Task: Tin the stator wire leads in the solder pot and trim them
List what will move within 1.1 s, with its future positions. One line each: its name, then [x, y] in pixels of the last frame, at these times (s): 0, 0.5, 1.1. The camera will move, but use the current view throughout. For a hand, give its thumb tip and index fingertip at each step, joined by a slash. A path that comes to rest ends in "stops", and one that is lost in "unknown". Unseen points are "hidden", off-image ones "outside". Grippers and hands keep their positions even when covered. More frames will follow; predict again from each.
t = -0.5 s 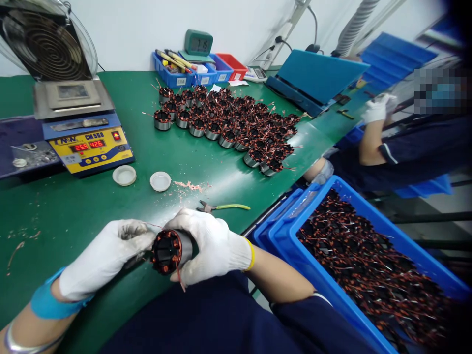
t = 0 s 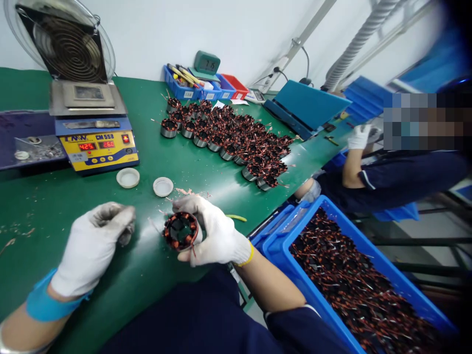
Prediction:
copper-wound stator with wire leads: [182, 231] [183, 185] [174, 183]
left hand: [135, 211]/[126, 225] [157, 230]/[158, 235] [156, 233]/[159, 235]
right hand: [176, 264]/[180, 214] [175, 199]/[175, 179] [169, 190]/[172, 183]

